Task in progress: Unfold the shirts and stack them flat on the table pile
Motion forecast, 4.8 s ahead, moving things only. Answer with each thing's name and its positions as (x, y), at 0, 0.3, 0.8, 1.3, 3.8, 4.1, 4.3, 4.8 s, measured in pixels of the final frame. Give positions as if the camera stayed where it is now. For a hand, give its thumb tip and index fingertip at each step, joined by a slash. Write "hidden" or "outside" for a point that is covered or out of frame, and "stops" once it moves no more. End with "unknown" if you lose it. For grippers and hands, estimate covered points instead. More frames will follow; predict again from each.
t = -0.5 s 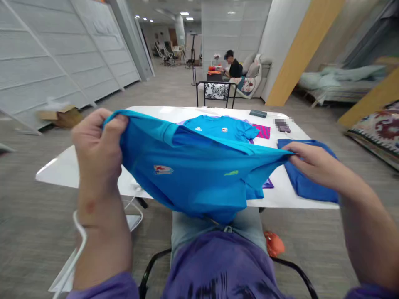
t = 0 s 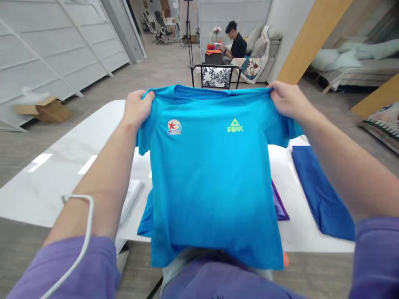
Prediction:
turquoise PEAK T-shirt: (212, 174) (207, 177) (200, 164) (153, 203) stops
blue polo shirt with striped trim: (324, 195) (324, 195) (324, 195) (344, 196) (241, 189) (219, 140) (212, 167) (216, 179)
left hand: (153, 94)/(150, 104) (183, 112)/(173, 105) (212, 175)/(203, 160) (313, 259)/(296, 234) unknown

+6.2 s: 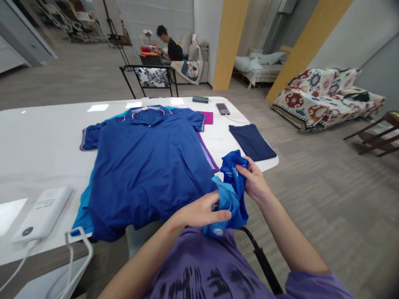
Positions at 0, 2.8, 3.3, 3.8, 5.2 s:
blue Yantai Marathon T-shirt: (229, 193) (120, 134) (164, 166) (150, 175) (150, 175)
navy shirt with patterned shoulders: (252, 142) (252, 142) (252, 142) (250, 142) (234, 179)
left hand: (235, 218)/(232, 210) outside (118, 114)/(108, 109) (172, 154)/(175, 148) (221, 159)/(223, 151)
right hand: (235, 166)/(237, 163) outside (170, 109)/(173, 104) (241, 132)/(247, 135) (247, 162)/(254, 149)

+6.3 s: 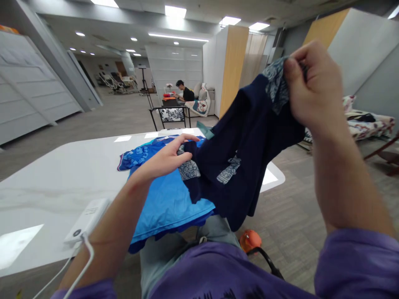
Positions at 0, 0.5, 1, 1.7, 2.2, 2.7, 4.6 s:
turquoise PEAK T-shirt: (121, 207) (121, 207) (121, 207) (121, 207) (105, 194) (90, 181) hidden
blue polo shirt with striped trim: (168, 231) (168, 231) (168, 231) (168, 231) (148, 171) (146, 180) (154, 164)
blue Yantai Marathon T-shirt: (163, 195) (163, 195) (163, 195) (163, 195) (184, 161) (151, 192) (118, 203)
navy shirt with patterned shoulders: (240, 154) (198, 152) (173, 151) (178, 190) (158, 179) (141, 165) (86, 201)
turquoise T-shirt with chest logos: (119, 215) (119, 215) (119, 215) hidden hidden (89, 186) outside
purple shirt with pink striped sleeves: (219, 174) (219, 174) (219, 174) (219, 174) (190, 163) (174, 133) (133, 197)
lavender shirt: (216, 174) (216, 174) (216, 174) (216, 174) (186, 162) hidden (118, 187)

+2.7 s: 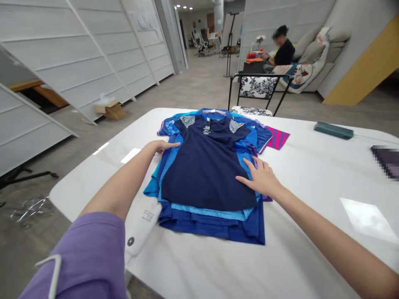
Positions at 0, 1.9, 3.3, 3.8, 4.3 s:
blue polo shirt with striped trim: (212, 226) (225, 164) (126, 196) (134, 205) (175, 112)
blue Yantai Marathon T-shirt: (209, 212) (177, 183) (155, 171) (143, 187) (131, 131)
navy shirt with patterned shoulders: (207, 166) (157, 170) (133, 158) (116, 157) (140, 147)
turquoise T-shirt with chest logos: (151, 189) (87, 179) hidden hidden hidden
purple shirt with pink striped sleeves: (277, 139) (187, 188) (214, 133) (162, 181) (174, 169)
lavender shirt: hidden (181, 189) (168, 184) (154, 184) hidden
left hand: (184, 145)/(170, 144) (157, 130)/(145, 129) unknown

